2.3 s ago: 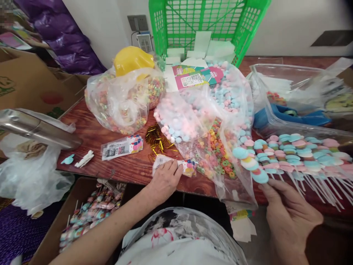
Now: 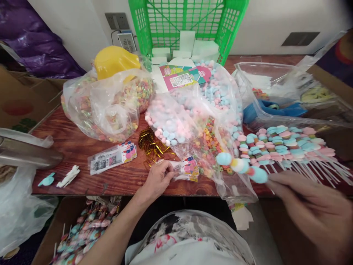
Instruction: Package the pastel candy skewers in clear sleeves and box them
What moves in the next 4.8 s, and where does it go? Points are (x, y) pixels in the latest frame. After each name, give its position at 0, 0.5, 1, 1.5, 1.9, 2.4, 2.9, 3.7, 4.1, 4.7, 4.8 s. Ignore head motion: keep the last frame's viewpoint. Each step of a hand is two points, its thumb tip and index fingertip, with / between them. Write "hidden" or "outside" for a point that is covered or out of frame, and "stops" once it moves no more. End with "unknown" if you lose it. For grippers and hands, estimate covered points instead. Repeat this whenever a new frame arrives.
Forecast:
pastel candy skewer: hidden (207, 175) (209, 175) (208, 181) (205, 186) (204, 179) (204, 191) (206, 203) (204, 198) stops
clear printed sleeve: (182, 168) (181, 168) (180, 168) (180, 168) (179, 175) (187, 172) (190, 189) (194, 208) (194, 196) (192, 200) (190, 201)
left hand: (176, 172)/(171, 176) (177, 172)/(171, 176) (177, 172)/(170, 175) (177, 171)/(170, 175) (178, 175)/(173, 178) (182, 177)/(183, 175) (205, 204)/(196, 192) (207, 257)/(202, 213) (204, 218)/(211, 189) (200, 235)/(204, 197) (199, 239)/(198, 211)

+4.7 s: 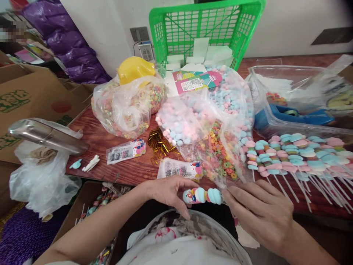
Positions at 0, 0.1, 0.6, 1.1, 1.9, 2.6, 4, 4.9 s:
pastel candy skewer: (201, 195) (199, 196) (203, 190) (204, 196) (200, 201) (199, 201) (203, 198) (206, 202)
clear printed sleeve: (189, 197) (187, 197) (190, 188) (191, 193) (191, 199) (193, 203) (194, 196) (193, 202)
left hand: (192, 227)/(202, 196) (191, 231)/(194, 208) (191, 192)/(189, 192) (199, 202)/(193, 197) (207, 234)/(193, 210) (202, 248)/(196, 214) (210, 224)/(195, 206) (200, 235)/(199, 222)
right hand: (234, 202)/(224, 199) (234, 203)/(223, 199) (239, 199)/(228, 192) (247, 218)/(229, 207) (232, 205)/(219, 199) (227, 200)/(217, 194) (237, 207)/(223, 200) (239, 202)/(228, 196)

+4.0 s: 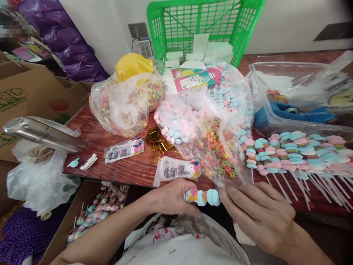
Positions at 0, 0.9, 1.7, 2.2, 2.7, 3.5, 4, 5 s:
pastel candy skewer: (200, 197) (203, 201) (183, 163) (175, 156) (178, 156) (174, 157) (168, 157) (167, 157)
clear printed sleeve: (191, 195) (190, 201) (160, 140) (150, 138) (156, 141) (162, 146) (158, 146) (159, 148)
left hand: (206, 223)/(193, 205) (196, 234)/(196, 221) (169, 151)/(180, 141) (160, 129)/(164, 145) (171, 135)/(173, 150) (170, 145)/(180, 159) (164, 139)/(164, 146) (166, 140)/(167, 151)
right hand: (234, 207)/(220, 199) (236, 201)/(226, 195) (201, 177)/(194, 175) (196, 170)/(190, 169) (201, 169)/(192, 164) (183, 166)/(181, 177) (191, 170)/(180, 167) (193, 172)/(188, 176)

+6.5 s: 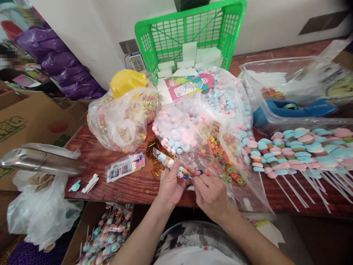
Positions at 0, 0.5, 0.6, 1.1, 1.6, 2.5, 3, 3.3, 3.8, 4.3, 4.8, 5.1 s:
pastel candy skewer: (172, 165) (176, 156) (175, 153) (198, 200) (198, 191) (176, 200) (134, 172) (137, 163) (174, 160) (198, 158) (191, 157) (183, 159)
clear printed sleeve: (170, 163) (174, 154) (174, 151) (198, 200) (198, 191) (176, 200) (134, 170) (137, 162) (175, 159) (199, 156) (192, 156) (184, 157)
gold twist tie: hidden hidden hidden hidden hidden hidden hidden (159, 168) (177, 179) (189, 177) (182, 177) (178, 178)
left hand: (181, 160)/(184, 166) (197, 170)/(202, 172) (197, 170)/(201, 173) (210, 209)/(200, 233) (198, 201)/(195, 210) (175, 208)/(169, 225) (132, 191)/(138, 194) (141, 185)/(146, 185) (176, 179)/(179, 189) (190, 179)/(196, 188) (186, 185)/(188, 192) (178, 177)/(179, 188)
right hand: (197, 180)/(194, 187) (196, 178)/(191, 186) (195, 179)/(191, 187) (207, 193)/(200, 196) (203, 191)/(193, 184) (178, 199)/(177, 201) (162, 172)/(163, 175) (163, 166)/(162, 169) (188, 180)/(178, 180) (200, 182)/(189, 180) (190, 179)/(182, 182) (182, 179)/(183, 186)

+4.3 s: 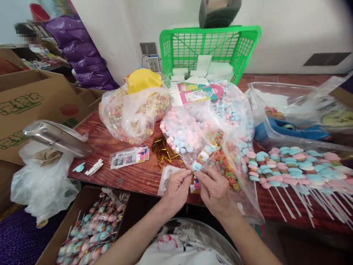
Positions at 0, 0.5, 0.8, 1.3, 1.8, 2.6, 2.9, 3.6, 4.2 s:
pastel candy skewer: (204, 157) (198, 155) (190, 156) (206, 172) (211, 240) (215, 222) (199, 154) (168, 178) hidden
clear printed sleeve: (205, 155) (199, 154) (191, 154) (208, 172) (212, 242) (219, 228) (200, 153) (168, 178) hidden
gold twist tie: (193, 172) (187, 171) (183, 172) (188, 180) (195, 209) (195, 189) hidden hidden hidden
left hand: (194, 174)/(198, 183) (189, 179)/(191, 186) (183, 171)/(182, 182) (188, 179)/(187, 194) (198, 218)/(192, 221) (194, 195)/(189, 197) (203, 180)/(200, 185) (167, 183)/(175, 177) (181, 184)/(190, 181)
right hand: (203, 178)/(193, 175) (194, 174)/(187, 175) (187, 173)/(187, 180) (189, 184)/(193, 188) (209, 225)/(198, 226) (202, 188)/(201, 192) (212, 166)/(208, 174) (183, 176)/(179, 181) (281, 189)/(272, 184)

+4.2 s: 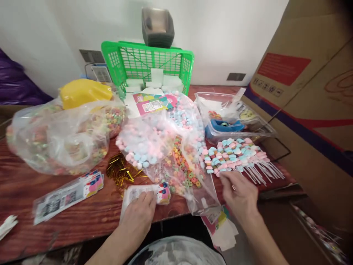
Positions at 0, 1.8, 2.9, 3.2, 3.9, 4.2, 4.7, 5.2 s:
pastel candy skewer: hidden hidden (162, 196) (161, 198) (163, 207) (163, 205) (162, 207) (153, 212)
clear printed sleeve: hidden (152, 194) (149, 195) (151, 199) (156, 209) (156, 210) (157, 210) (150, 217)
left hand: (147, 206)/(157, 198) (147, 197)/(144, 202) (149, 201)/(147, 203) (150, 205)/(155, 192) (168, 221)/(160, 211) (167, 219)/(161, 209) (173, 224)/(166, 216) (161, 205)/(166, 207)

